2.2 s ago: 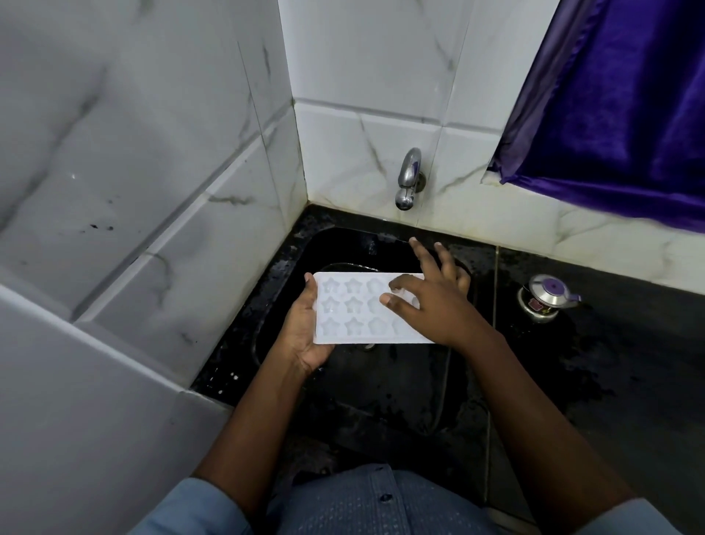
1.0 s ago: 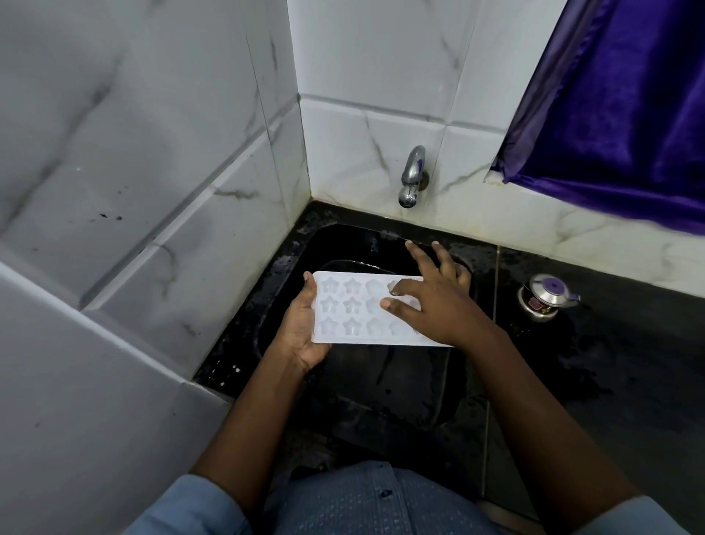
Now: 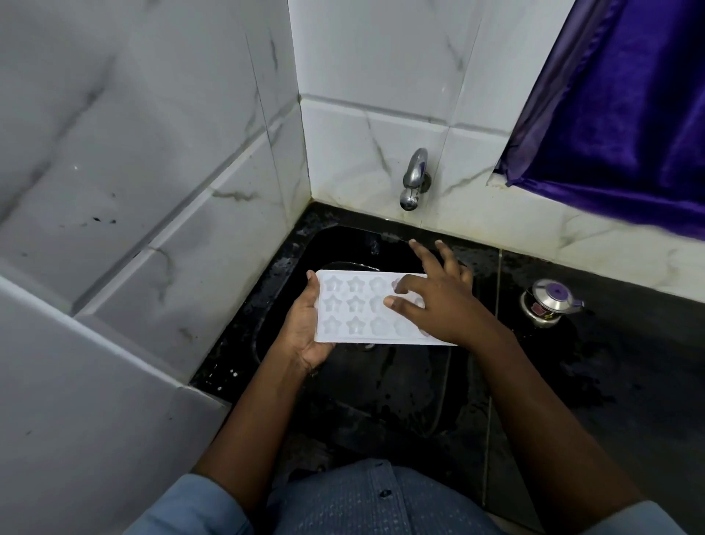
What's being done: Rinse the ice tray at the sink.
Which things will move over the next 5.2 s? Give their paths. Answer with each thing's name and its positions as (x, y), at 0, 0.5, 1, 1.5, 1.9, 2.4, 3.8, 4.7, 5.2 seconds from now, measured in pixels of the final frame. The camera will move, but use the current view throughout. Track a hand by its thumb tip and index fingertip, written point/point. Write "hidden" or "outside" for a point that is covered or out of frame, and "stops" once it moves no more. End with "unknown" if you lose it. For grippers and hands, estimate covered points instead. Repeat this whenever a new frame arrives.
right hand: (388, 297)/(396, 299) (370, 297)/(375, 293) (360, 298)/(374, 298) (368, 295)/(376, 292) (370, 300)/(377, 293) (360, 298)/(373, 291) (346, 306)/(354, 296) (327, 308)/(336, 295) (330, 309)/(334, 293)

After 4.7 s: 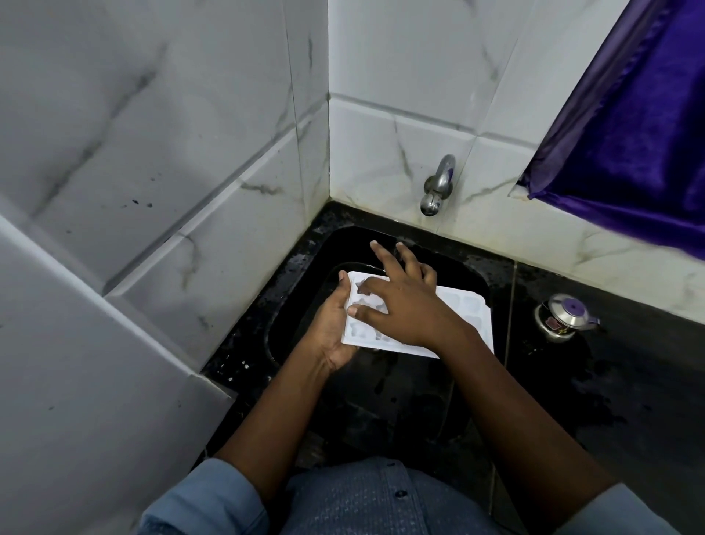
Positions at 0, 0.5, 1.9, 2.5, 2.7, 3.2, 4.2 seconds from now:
right hand: (350, 306)/(358, 294) (352, 307)/(355, 292) (356, 308)/(356, 291) (350, 322)/(351, 307) (348, 323)/(352, 312) (344, 324)/(349, 313) (349, 316)/(353, 307)

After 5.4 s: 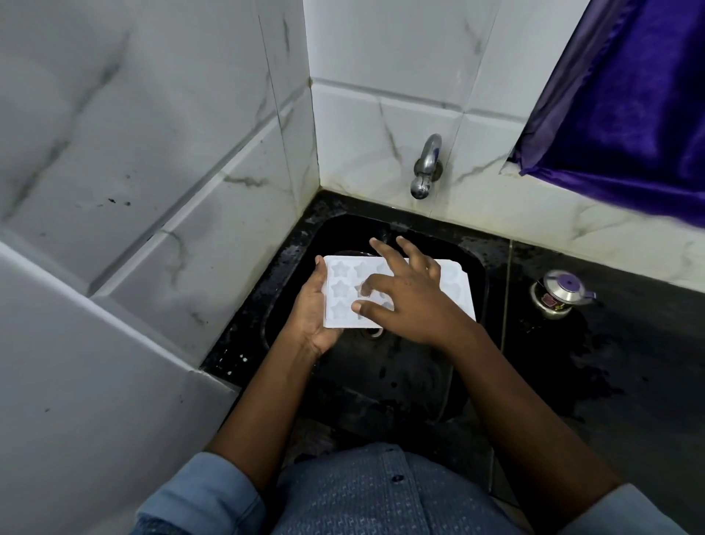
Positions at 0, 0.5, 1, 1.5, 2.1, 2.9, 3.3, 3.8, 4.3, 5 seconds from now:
right hand: (356, 302)/(360, 296) (352, 302)/(358, 299) (351, 304)/(357, 296) (351, 301)/(357, 296) (370, 291)/(379, 288) (373, 297)/(379, 296) (373, 298)/(380, 294) (374, 304)/(379, 300) (377, 300)/(382, 299) (393, 297)/(400, 288)

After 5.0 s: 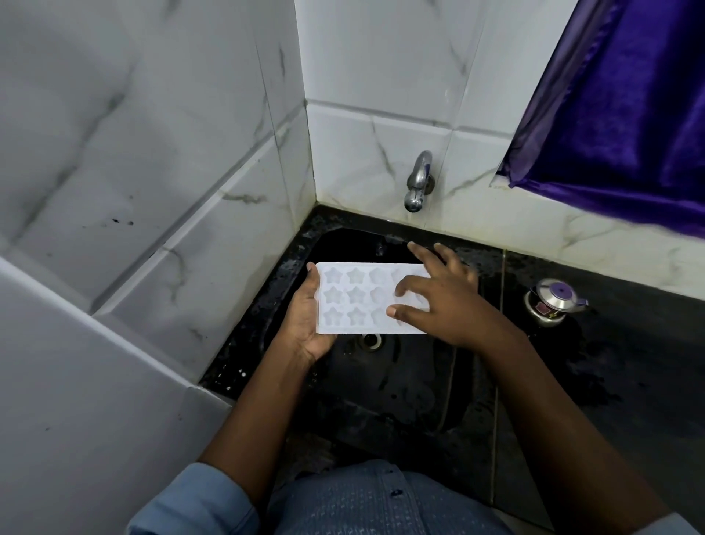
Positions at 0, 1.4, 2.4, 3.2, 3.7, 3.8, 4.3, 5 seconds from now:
white ice tray: (389, 299) (383, 294) (382, 293) (382, 294) (378, 297) (379, 296) (373, 297) (374, 291)
right hand: (389, 308)/(396, 300) (386, 309)/(390, 298) (391, 312)/(390, 295) (388, 313)/(388, 298) (409, 309)/(410, 299) (406, 307)/(408, 296) (401, 308)/(401, 298) (400, 304)/(402, 295)

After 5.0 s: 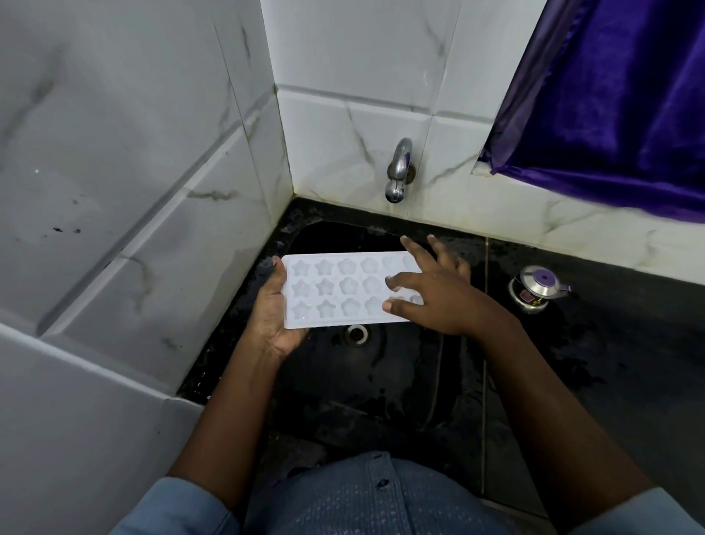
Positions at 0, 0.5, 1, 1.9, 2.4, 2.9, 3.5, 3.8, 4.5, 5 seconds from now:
right hand: (385, 303)/(386, 292) (390, 302)/(391, 288) (385, 299)/(392, 298) (385, 305)/(387, 297) (404, 298)/(411, 293) stops

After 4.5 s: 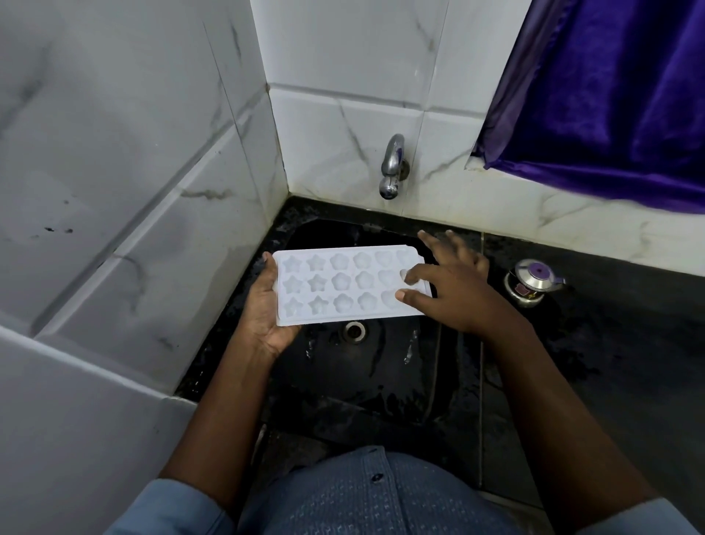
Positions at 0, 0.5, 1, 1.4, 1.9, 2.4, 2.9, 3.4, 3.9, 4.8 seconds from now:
right hand: (398, 292)/(403, 285) (397, 292)/(404, 288) (401, 312)/(400, 297) (397, 314)/(402, 304) (397, 313)/(399, 295) (399, 310)/(404, 303) (399, 318)/(404, 309) (397, 306)/(407, 297) (377, 321)/(382, 311) (386, 323)/(386, 308)

